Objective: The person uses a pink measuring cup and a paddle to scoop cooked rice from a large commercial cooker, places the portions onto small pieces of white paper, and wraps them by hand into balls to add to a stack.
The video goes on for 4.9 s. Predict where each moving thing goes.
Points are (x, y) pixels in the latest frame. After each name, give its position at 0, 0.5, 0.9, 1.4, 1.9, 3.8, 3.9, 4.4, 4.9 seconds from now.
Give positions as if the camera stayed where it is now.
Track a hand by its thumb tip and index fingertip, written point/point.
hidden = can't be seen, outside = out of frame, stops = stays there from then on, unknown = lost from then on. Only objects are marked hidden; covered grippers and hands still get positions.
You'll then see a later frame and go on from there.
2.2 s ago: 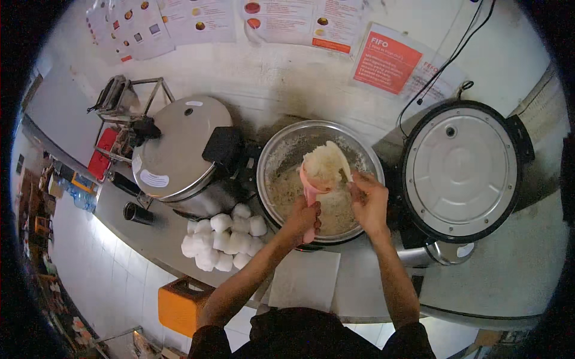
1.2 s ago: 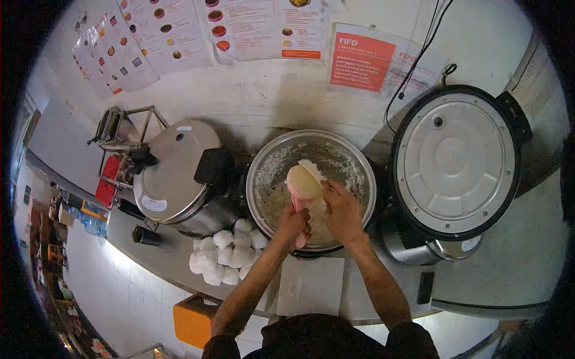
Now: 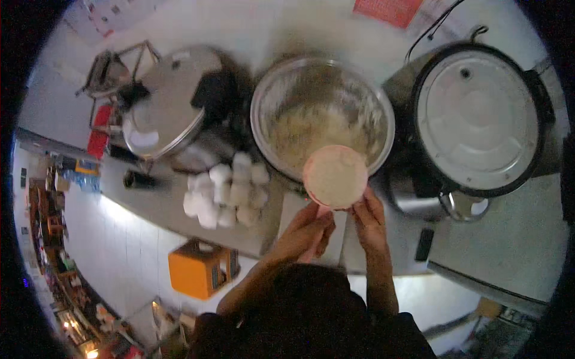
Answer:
pink measuring cup: (334, 180) (312, 230) (347, 142) (306, 125) stops
white wrapping paper: (301, 220) (301, 220) (301, 220) (301, 220) (311, 236) (304, 242) stops
portion of cooked rice: (336, 177) (317, 220) (302, 250) stops
left hand: (327, 215)/(331, 212) (288, 251)/(288, 247) (286, 248)/(287, 245) (292, 236)/(289, 235) (288, 258)/(294, 242) (303, 271)/(310, 253) stops
right hand: (356, 200)/(350, 188) (313, 238)/(323, 228) (345, 165)/(358, 151) (322, 259)/(327, 251) (336, 262)/(332, 252) (327, 230)/(329, 227) (325, 231)/(327, 230) (326, 227)/(329, 227) (318, 233)/(324, 225)

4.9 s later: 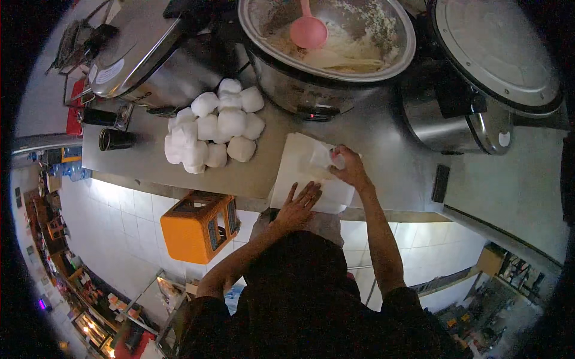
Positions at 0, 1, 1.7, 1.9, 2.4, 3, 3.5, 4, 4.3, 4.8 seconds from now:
white wrapping paper: (314, 171) (315, 180) (316, 183) (316, 184) (314, 185) (317, 178) (317, 185) (303, 182) (284, 169) (240, 153)
portion of cooked rice: (317, 174) hidden (331, 179) (331, 179) (332, 180) (330, 171) hidden hidden hidden hidden
left hand: (313, 215)/(319, 192) (288, 165)/(296, 149) (299, 180)/(298, 171) (295, 172)/(298, 166) (287, 185)/(296, 180) (299, 174)/(303, 165) (307, 186)/(308, 172) (300, 184)/(296, 169) (300, 187)/(298, 175) (237, 162)/(239, 157)
right hand: (328, 165)/(334, 154) (316, 202)/(311, 192) (334, 191)/(341, 186) (338, 189)/(341, 180) (335, 200)/(332, 190) (335, 180)/(334, 168) (323, 184)/(323, 172) (295, 181)/(304, 156) (268, 187)/(269, 155) (244, 165)/(236, 146)

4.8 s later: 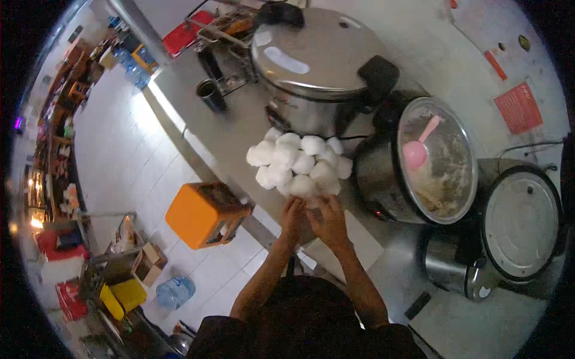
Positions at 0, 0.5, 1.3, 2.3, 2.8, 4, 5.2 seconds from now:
pink measuring cup: (414, 153) (412, 156) (366, 157) (359, 155) (363, 151) (357, 152) (365, 142)
white rice paddle: (428, 190) (428, 190) (407, 183) hidden hidden hidden (414, 169)
left hand: (297, 201)/(300, 198) (331, 219)/(331, 213) (381, 187)/(380, 185) (382, 180)/(375, 177) (388, 179)/(377, 164) (384, 183)/(371, 172) (374, 173)/(372, 167)
right hand: (314, 212)/(319, 195) (421, 141)/(423, 139) (418, 200)/(421, 185) (400, 163)/(400, 162) (394, 177)/(391, 168) (389, 167)/(391, 165) (421, 165)/(427, 171)

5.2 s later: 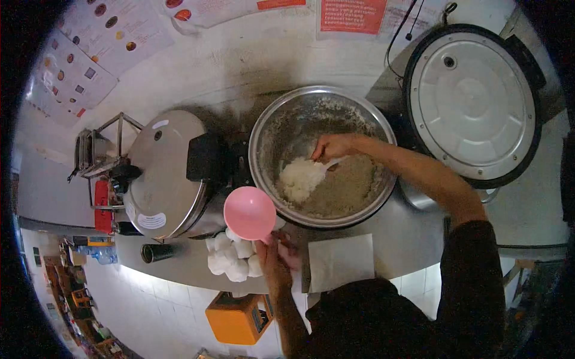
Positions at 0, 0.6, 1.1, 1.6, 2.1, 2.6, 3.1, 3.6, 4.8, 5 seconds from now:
pink measuring cup: (250, 214) (305, 150) (306, 151) (294, 148) (297, 157) (300, 158) (299, 160) (304, 155) (337, 259) (335, 242)
white rice paddle: (322, 167) (333, 127) (334, 155) (342, 147) (327, 151) (330, 151) (328, 161) hidden (339, 170) (339, 170)
portion of cooked rice: (299, 178) (311, 140) (315, 141) (306, 143) (310, 151) (314, 151) (314, 157) (317, 157) hidden hidden
left hand: (272, 238)/(270, 229) (325, 178)/(327, 181) (326, 180)/(325, 183) (316, 183)/(315, 183) (317, 188)/(321, 186) (323, 190)/(323, 187) (320, 193)/(319, 191) (320, 200)/(327, 193) (316, 281)/(314, 270) (316, 272)/(313, 263)
right hand: (320, 161)/(329, 163) (357, 158)/(350, 142) (366, 186)/(348, 165) (360, 176)/(349, 148) (350, 182)/(340, 162) (349, 184)/(343, 160) (355, 189)/(342, 168) (355, 173)/(344, 167) (336, 270)/(342, 257) (333, 257)/(340, 243)

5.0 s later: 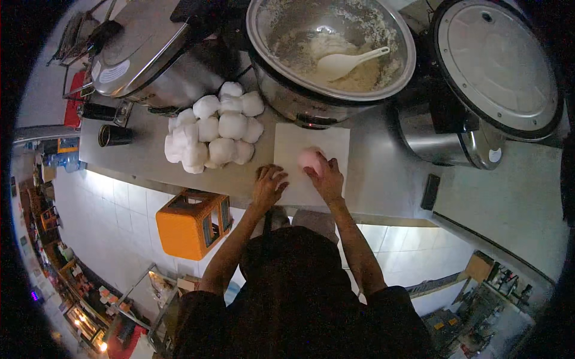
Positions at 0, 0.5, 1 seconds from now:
pink measuring cup: (311, 162) (343, 47) (316, 59)
left hand: (284, 183)/(284, 171) (282, 193)/(282, 191) (292, 178)/(287, 173)
right hand: (308, 168)/(320, 156) (352, 53)/(367, 37) (336, 198)/(338, 180)

